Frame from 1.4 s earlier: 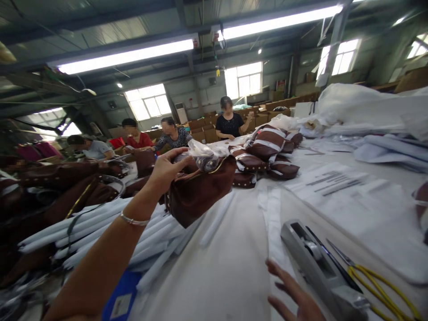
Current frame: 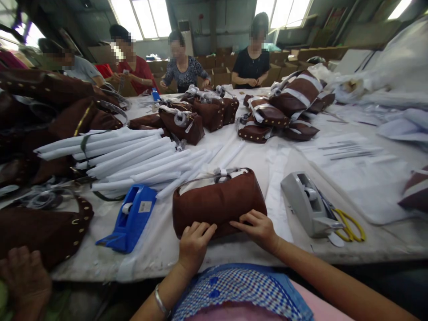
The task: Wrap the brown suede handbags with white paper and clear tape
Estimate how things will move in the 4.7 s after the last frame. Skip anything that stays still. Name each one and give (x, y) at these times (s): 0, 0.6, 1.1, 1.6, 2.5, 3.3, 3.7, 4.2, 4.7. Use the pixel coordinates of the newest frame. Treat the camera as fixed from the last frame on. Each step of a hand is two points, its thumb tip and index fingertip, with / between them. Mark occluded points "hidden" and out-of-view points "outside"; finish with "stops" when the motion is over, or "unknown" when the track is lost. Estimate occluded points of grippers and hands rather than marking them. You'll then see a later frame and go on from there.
brown suede handbag: (219, 205) (222, 214) (222, 214) (223, 213) (219, 197) (218, 193) stops
left hand: (205, 231)/(216, 227) (206, 248)/(227, 226) (209, 240)/(227, 227) (221, 223)/(223, 203) (222, 219)/(226, 201) (222, 214)/(222, 192) (222, 217)/(220, 194) (197, 195)/(184, 180) (209, 192)/(202, 174)
right hand: (242, 223)/(231, 222) (246, 241)/(233, 239) (236, 232)/(227, 218) (231, 227)/(224, 206) (230, 210)/(223, 200) (230, 195)/(238, 174) (223, 195)/(229, 177) (223, 195)/(228, 176) unknown

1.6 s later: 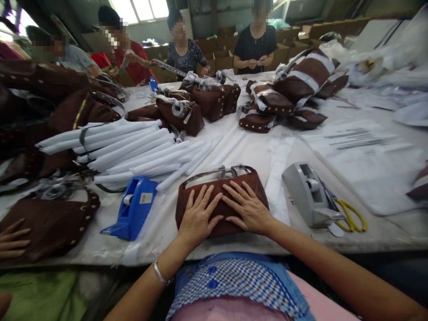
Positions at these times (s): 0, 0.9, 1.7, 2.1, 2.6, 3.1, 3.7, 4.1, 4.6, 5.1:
brown suede handbag: (221, 203) (217, 188) (216, 184) (216, 184) (214, 184) (214, 185) (214, 184) (216, 182) (216, 180) (229, 196)
left hand: (218, 213)/(221, 194) (220, 209)/(224, 192) (220, 204)/(220, 183) (220, 207)/(219, 184) (194, 186)/(180, 171) (207, 183)/(199, 165) (211, 186)/(209, 171) (207, 184)/(205, 169) (201, 184)/(201, 169) (242, 225)/(242, 218)
right hand: (229, 216)/(222, 196) (228, 200)/(221, 190) (229, 185)/(236, 165) (222, 186)/(227, 167) (221, 185)/(227, 167) unknown

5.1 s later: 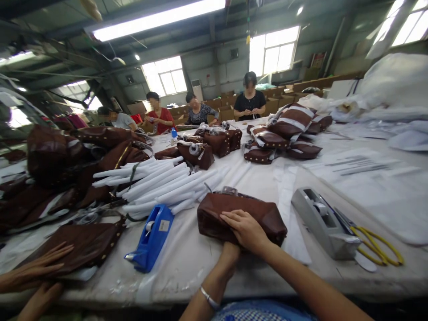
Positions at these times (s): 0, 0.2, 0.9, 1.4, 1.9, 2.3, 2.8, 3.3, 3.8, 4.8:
brown suede handbag: (241, 219) (241, 219) (237, 217) (233, 216) (230, 226) (232, 226) (230, 225) (228, 224) (229, 226) (231, 227)
rolled white paper tube: hidden (235, 177) (235, 177) (235, 177) (235, 177) (235, 177) (235, 177) (235, 177) (235, 177) (236, 158)
left hand: (257, 251)/(257, 244) (248, 266)/(251, 262) (213, 233)/(221, 234) (215, 235)/(224, 230) (219, 246)/(227, 247) (221, 252)/(228, 252) (232, 232)/(234, 215) (232, 233)/(233, 216) (231, 242)/(240, 229) (233, 247)/(240, 231)
right hand: (232, 228)/(218, 218) (234, 237)/(220, 230) (263, 239)/(252, 235) (266, 233)/(255, 223) (265, 240)/(252, 235) (247, 225)/(247, 205) (248, 220)/(251, 199) (246, 217)/(249, 198) (258, 229)/(251, 218) (248, 163)/(243, 156)

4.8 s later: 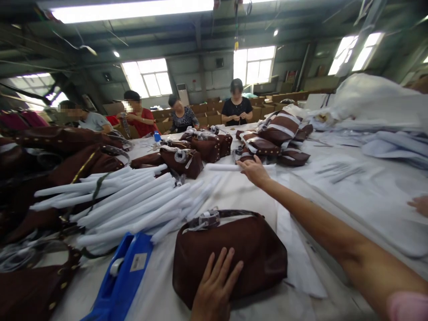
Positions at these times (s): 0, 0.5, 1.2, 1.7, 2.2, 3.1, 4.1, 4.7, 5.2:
brown suede handbag: (229, 257) (227, 253) (231, 257) (232, 257) (231, 256) (221, 256) (220, 251) (207, 239) (212, 242)
rolled white paper tube: (231, 168) outside (257, 298) (250, 300) (247, 297) (251, 279) (248, 257) (222, 230) (240, 252)
white paper strip: hidden hidden hidden hidden (301, 240) (301, 240) (294, 248) (269, 276) (273, 301)
left hand: (232, 286)/(242, 264) (224, 284)/(246, 266) (227, 299)/(245, 266) (229, 294)/(247, 274) (242, 290)/(256, 271) (234, 283)/(248, 264) (221, 271)/(236, 255) (205, 256)/(205, 238) (213, 271)/(223, 254)
right hand: (243, 172)/(238, 165) outside (249, 310)/(234, 299) (279, 282)/(263, 274) (296, 307)/(285, 306) (269, 290)/(266, 275) (284, 248)/(279, 245) (251, 284)/(252, 251) (254, 236)/(247, 223)

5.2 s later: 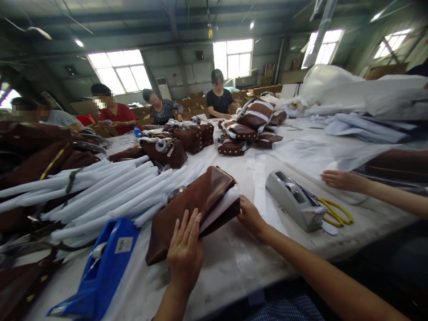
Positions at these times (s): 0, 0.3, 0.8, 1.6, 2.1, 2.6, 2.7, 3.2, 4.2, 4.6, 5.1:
brown suede handbag: (193, 212) (205, 227) (213, 230) (211, 228) (211, 230) (211, 231) (211, 231) (206, 225) stops
rolled white paper tube: (215, 212) (232, 241) (235, 248) (235, 249) (235, 250) (238, 249) (237, 248) (233, 242) (191, 265) (188, 267) hidden
white paper strip: (244, 245) (227, 220) (210, 193) (212, 192) (217, 212) (222, 209) (223, 198) (237, 205) (238, 212) (237, 210) (234, 214)
left hand: (193, 234)/(200, 215) (212, 247)/(226, 234) (226, 252)/(233, 241) (226, 252)/(233, 240) (224, 252)/(234, 240) (222, 252)/(233, 240) (220, 252)/(231, 240) (218, 248)/(229, 235) (226, 246)/(241, 233) (233, 251)/(242, 237) (234, 249)/(241, 237)
right hand: (232, 205)/(226, 195) (243, 191)/(238, 186) (219, 196)/(213, 201) (217, 192)/(212, 191) (233, 204)/(218, 194) (215, 207)/(208, 198) (215, 198)/(211, 195) (235, 209)/(223, 204) (239, 237)/(227, 226) (251, 236)/(242, 231) (218, 203)/(213, 195)

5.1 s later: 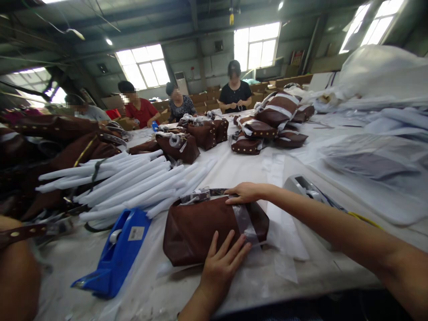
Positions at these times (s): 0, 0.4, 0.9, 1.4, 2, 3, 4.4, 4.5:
right hand: (228, 205)/(223, 196) (235, 214)/(218, 201) (225, 199)/(225, 199) (222, 205)/(220, 203) (272, 270)/(258, 254) (278, 300)/(268, 300) (262, 249)/(250, 246) (261, 248)/(249, 245)

